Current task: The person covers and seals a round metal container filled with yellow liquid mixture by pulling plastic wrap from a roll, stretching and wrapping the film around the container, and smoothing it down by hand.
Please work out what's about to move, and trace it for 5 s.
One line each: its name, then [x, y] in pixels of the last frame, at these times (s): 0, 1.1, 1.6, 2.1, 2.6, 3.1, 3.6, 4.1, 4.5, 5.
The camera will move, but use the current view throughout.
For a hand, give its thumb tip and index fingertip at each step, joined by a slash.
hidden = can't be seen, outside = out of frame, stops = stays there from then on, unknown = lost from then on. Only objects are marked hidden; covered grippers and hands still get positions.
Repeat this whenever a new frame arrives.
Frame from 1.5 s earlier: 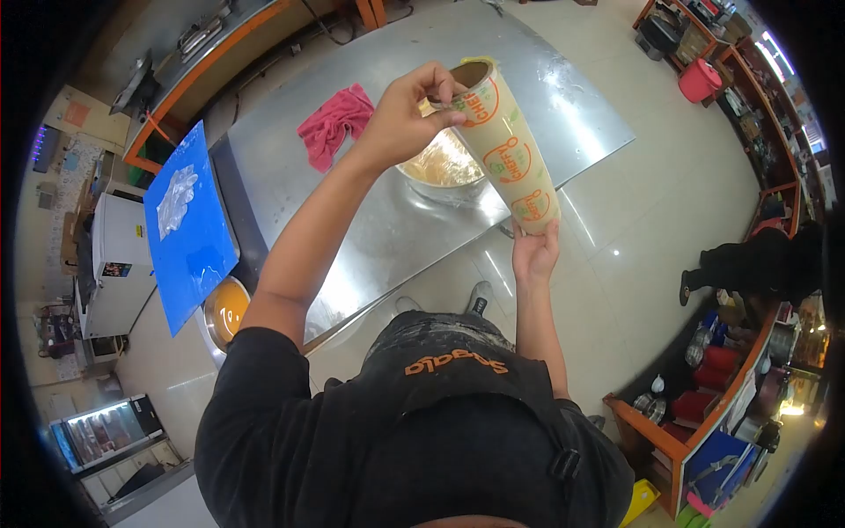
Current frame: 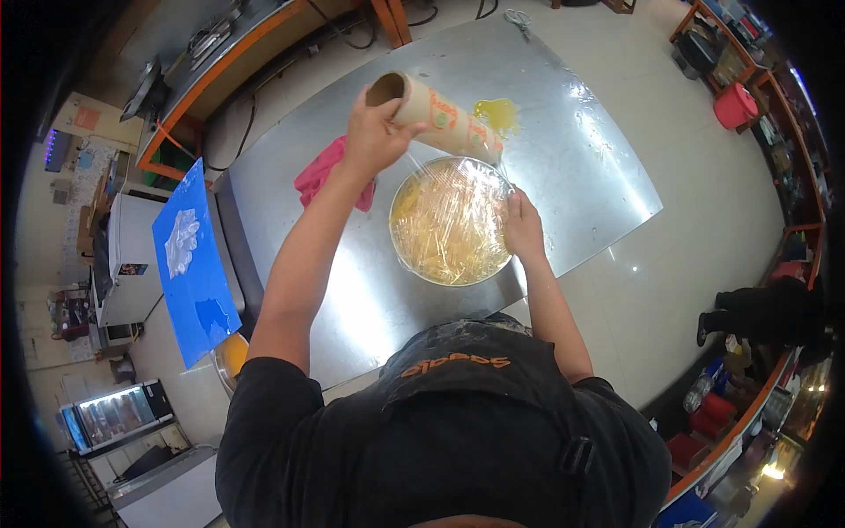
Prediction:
roll of plastic wrap: [436, 119] [338, 174] [323, 148] [310, 227] [361, 311] [443, 345] [398, 356] [445, 349] [521, 258] [571, 195]
round metal container of yellow mixture: [453, 222] [438, 232] [436, 230] [439, 232] [443, 232] [443, 232] [369, 274] [435, 238] [444, 231] [457, 227]
left hand: [421, 126]/[416, 111] [286, 191]/[302, 171] [286, 156]/[296, 150] [287, 258]/[287, 253] [324, 349]/[337, 346] [422, 386]/[417, 381] [380, 360]/[378, 353] [400, 268]/[392, 235] [400, 267]/[390, 231] [497, 247]/[502, 190]
right hand: [514, 193]/[514, 187] [499, 188]/[490, 194] [496, 189]/[489, 196] [498, 188]/[490, 192] [498, 189]/[492, 189] [498, 189]/[499, 188] [426, 403]/[415, 370] [451, 386]/[463, 393] [534, 260]/[557, 261] [530, 214]/[556, 191]

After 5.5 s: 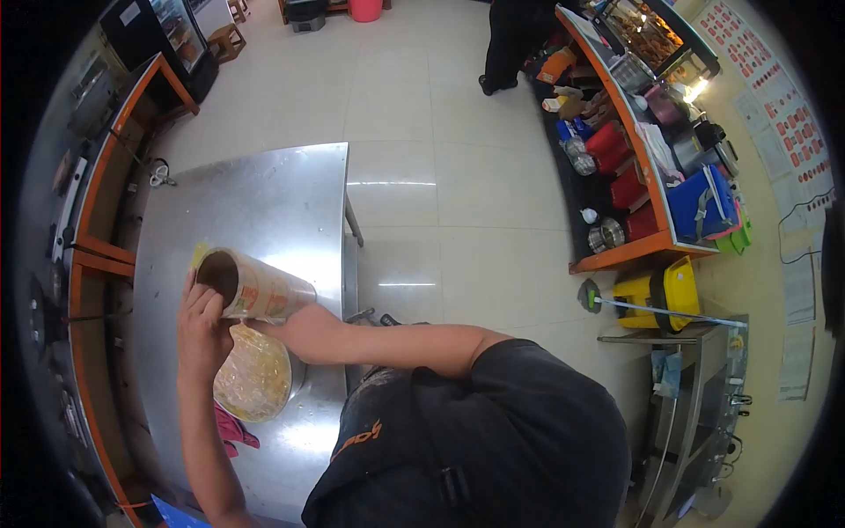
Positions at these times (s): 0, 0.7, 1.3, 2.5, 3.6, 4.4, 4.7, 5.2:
roll of plastic wrap: [256, 286] [225, 283] [214, 272] [202, 233] [243, 115] [232, 182] [237, 189] [237, 193]
left hand: [228, 318]/[224, 308] [210, 302]/[186, 287] [221, 306]/[224, 307] [174, 308]/[170, 309] [238, 273]/[236, 263] [194, 303]/[181, 297] [204, 384]/[193, 384] [257, 342]/[230, 327]
right hand: [287, 340]/[263, 323] [291, 331]/[261, 296] [222, 296]/[187, 230] [206, 250]/[167, 203] [214, 99]/[225, 47] [215, 208]/[241, 137] [232, 215]/[259, 160] [245, 313]/[231, 280]

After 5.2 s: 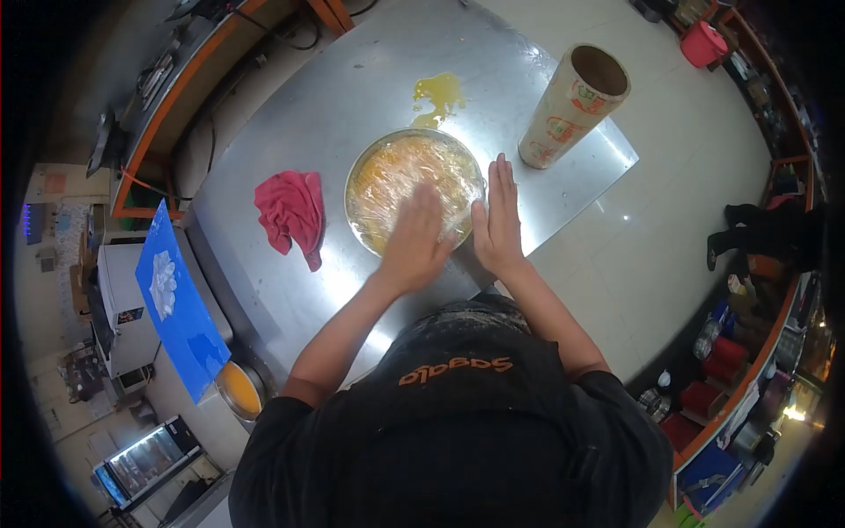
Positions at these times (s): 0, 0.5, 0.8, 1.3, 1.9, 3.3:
left hand: [447, 231]/[435, 191] [385, 200]/[372, 173] [402, 185]/[391, 152] [462, 195]/[464, 164] [358, 234]/[354, 215] [419, 173]/[395, 142]
right hand: [472, 205]/[491, 164] [400, 218]/[389, 181] [421, 183]/[416, 146] [464, 126]/[443, 130] [382, 246]/[360, 218] [477, 167]/[462, 166]

